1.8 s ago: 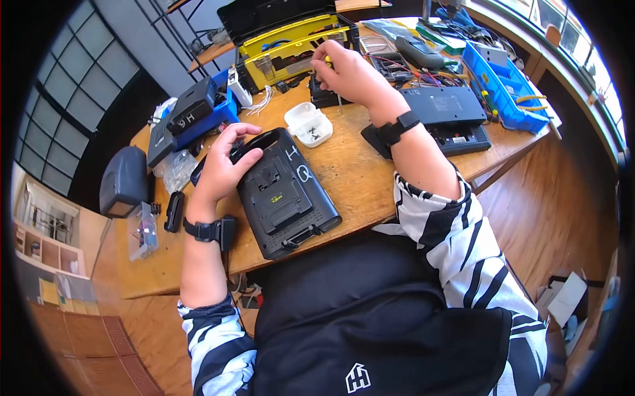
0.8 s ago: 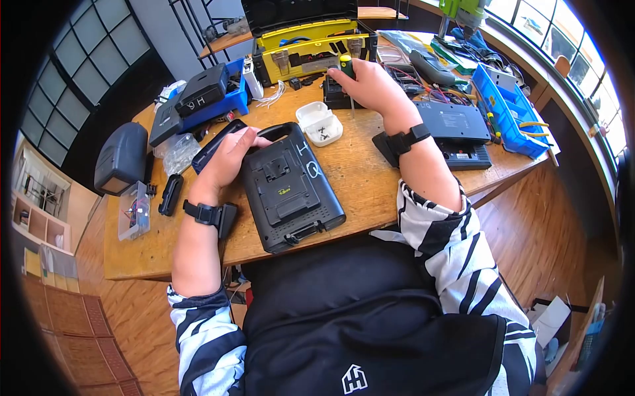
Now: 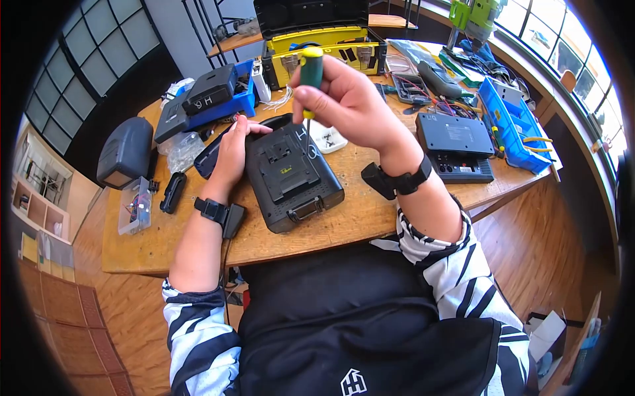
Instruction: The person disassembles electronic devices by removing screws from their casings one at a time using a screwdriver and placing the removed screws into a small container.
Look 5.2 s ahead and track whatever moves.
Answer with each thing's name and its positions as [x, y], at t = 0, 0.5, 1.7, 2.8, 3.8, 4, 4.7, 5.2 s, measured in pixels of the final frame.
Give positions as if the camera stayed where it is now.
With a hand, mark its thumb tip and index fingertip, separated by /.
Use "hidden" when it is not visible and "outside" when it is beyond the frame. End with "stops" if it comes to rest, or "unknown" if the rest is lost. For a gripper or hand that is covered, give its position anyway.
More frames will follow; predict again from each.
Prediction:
green and yellow screwdriver: [311, 89] [296, 105] [301, 106] [303, 99] [299, 104] [296, 108] stops
right hand: [298, 92]/[291, 84] [285, 125]/[277, 108] [292, 128]/[278, 123] [318, 62]/[280, 87] [309, 67]/[280, 81] [312, 73]/[279, 86] [311, 68]/[281, 97] [316, 75]/[279, 87]

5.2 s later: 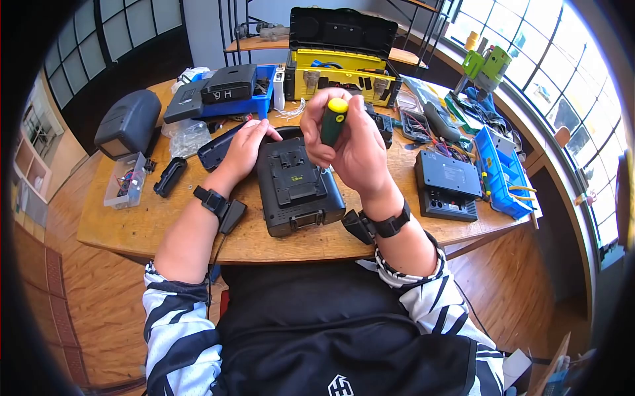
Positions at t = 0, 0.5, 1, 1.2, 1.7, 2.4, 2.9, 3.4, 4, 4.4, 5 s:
green and yellow screwdriver: [332, 125] [333, 124] [334, 123] [361, 117] [332, 168] [333, 168] [328, 171] [327, 169] [346, 133] [356, 115] [355, 110]
left hand: [264, 120]/[273, 139] [265, 120]/[275, 140] [266, 120]/[276, 139] [264, 121]/[275, 139] [265, 121]/[275, 139] [266, 121]/[275, 139] [265, 121]/[276, 140] [265, 121]/[275, 140] [267, 121]/[276, 141] [266, 120]/[276, 140] [277, 130]/[285, 141]
right hand: [354, 97]/[318, 99] [352, 99]/[323, 110] [361, 97]/[313, 106] [329, 121]/[335, 114] [323, 186]/[323, 180] [323, 185]/[325, 179] [323, 186]/[322, 177] [323, 182]/[320, 173] [340, 143]/[345, 142] [341, 118]/[350, 115] [352, 94]/[341, 98]

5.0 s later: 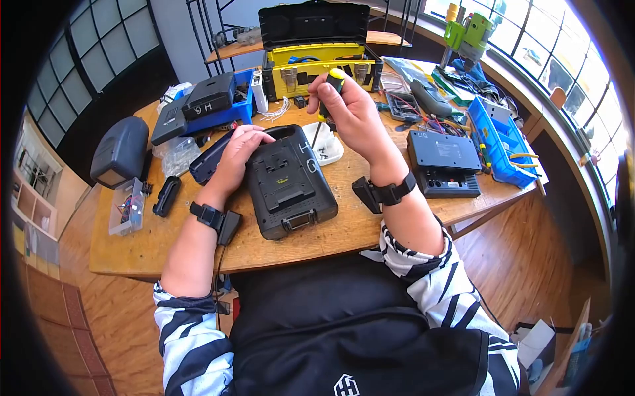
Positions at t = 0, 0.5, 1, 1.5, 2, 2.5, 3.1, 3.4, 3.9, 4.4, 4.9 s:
green and yellow screwdriver: [327, 101] [340, 97] [338, 94] [337, 95] [337, 92] [338, 90] [337, 91] stops
black monitor with handle and battery plate: [289, 182] [290, 182] [293, 186] [283, 186] [214, 209] [197, 205] [194, 206] [193, 208] [191, 212] [183, 210] [183, 210]
small oblong black plastic part: [167, 197] [167, 197] [167, 197] [167, 197] hidden hidden hidden hidden hidden hidden [148, 214]
dark blue casing cover: [208, 161] [208, 161] [208, 161] [208, 161] [214, 150] [211, 156] [213, 162] stops
left hand: [257, 134]/[269, 143] [260, 134]/[268, 138] [318, 200]/[320, 164] [319, 221]/[320, 176] [246, 229]/[248, 187] [215, 230]/[218, 190] [210, 235]/[211, 197] [209, 242]/[212, 205] [210, 251]/[207, 212] [141, 198]/[143, 185] [156, 236]/[153, 230]
right hand: [321, 86]/[311, 92] [328, 80]/[323, 94] [323, 83]/[325, 96] [321, 85]/[324, 99] [324, 84]/[327, 103] [325, 84]/[329, 103] [322, 84]/[326, 103] [323, 84]/[329, 106] [321, 85]/[328, 107] [318, 88]/[320, 104] [319, 89]/[322, 106]

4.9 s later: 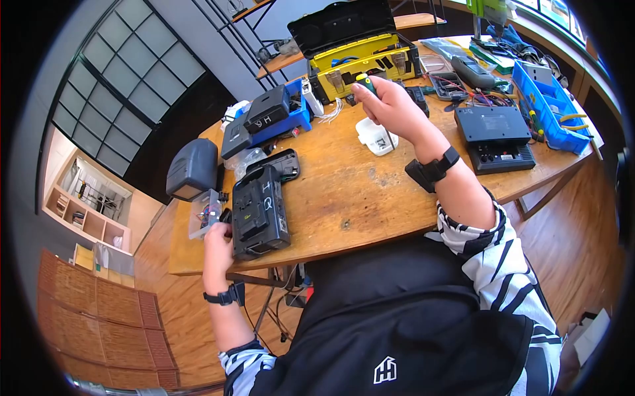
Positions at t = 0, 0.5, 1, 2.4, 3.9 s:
green and yellow screwdriver: [369, 90] [369, 89] [366, 87] [474, 112] [354, 103]
flat black rectangular device: [493, 124] [493, 124] [493, 124] [469, 128] [375, 171]
small white plastic container: [377, 136] [377, 136] [377, 136] [377, 136] [347, 129]
small oblong black plastic part: [225, 217] [203, 252] [184, 229] stops
left hand: [233, 235]/[231, 231] [214, 250]/[209, 261] [188, 230]/[190, 233] [347, 205]/[346, 196] [342, 137]/[339, 133]
right hand: [353, 88]/[362, 102] [352, 86]/[361, 101] [350, 90]/[370, 104] [488, 151]/[471, 108] [351, 120]/[357, 113]

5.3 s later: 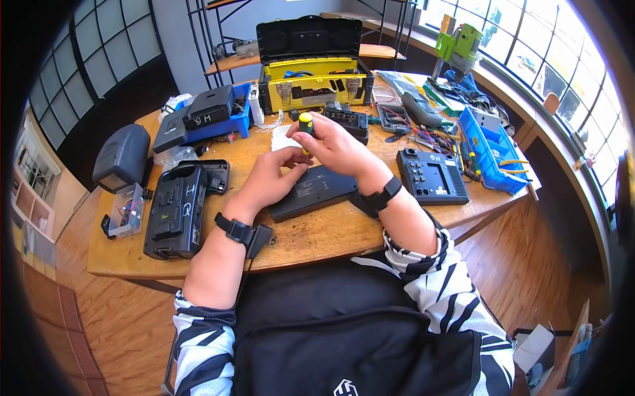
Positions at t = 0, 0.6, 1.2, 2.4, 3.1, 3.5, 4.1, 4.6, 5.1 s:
green and yellow screwdriver: [307, 131] [304, 129] [362, 101] [363, 99] [363, 104] [443, 141] [424, 164] [356, 159] [325, 109]
flat black rectangular device: [314, 192] [314, 192] [319, 184] [270, 191] [257, 168] [254, 169] [250, 173] stops
black monitor with rear connectors: [433, 177] [433, 177] [433, 177] [433, 177] [433, 177] [431, 179] [397, 184] [336, 188] [330, 189]
left hand: [304, 166]/[307, 160] [309, 166]/[306, 159] [310, 210]/[311, 167] [273, 203]/[250, 181] [269, 177]/[245, 156] [272, 171]/[252, 147] [311, 183]/[308, 154] [306, 155]/[291, 148] [287, 145]/[296, 151]
right hand: [296, 137]/[293, 133] [299, 140]/[299, 122] [362, 85]/[361, 79] [356, 90]/[359, 86] [357, 86]/[353, 89] [435, 145]/[450, 141] [410, 169]/[434, 161] [344, 168]/[369, 154] [317, 98]/[320, 106]

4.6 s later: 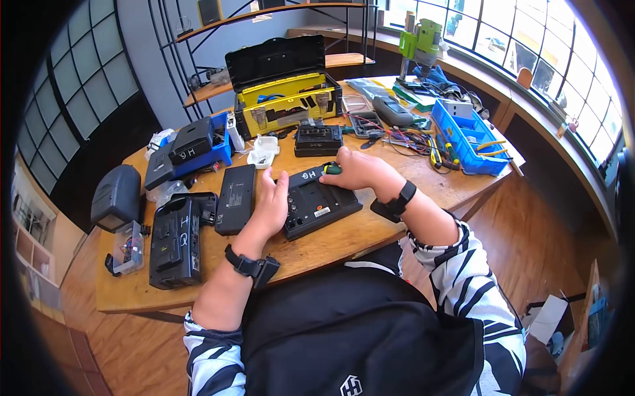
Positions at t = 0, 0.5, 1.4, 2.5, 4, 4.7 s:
green and yellow screwdriver: [332, 169] [294, 128] [288, 146] stops
left hand: [284, 173]/[271, 169] [266, 167]/[276, 170] [288, 181]/[290, 176] stops
right hand: [322, 180]/[345, 162] [286, 119]/[290, 126] [277, 148]/[285, 144] [279, 151]/[272, 145] [284, 147]/[280, 146] [278, 155]/[277, 147]

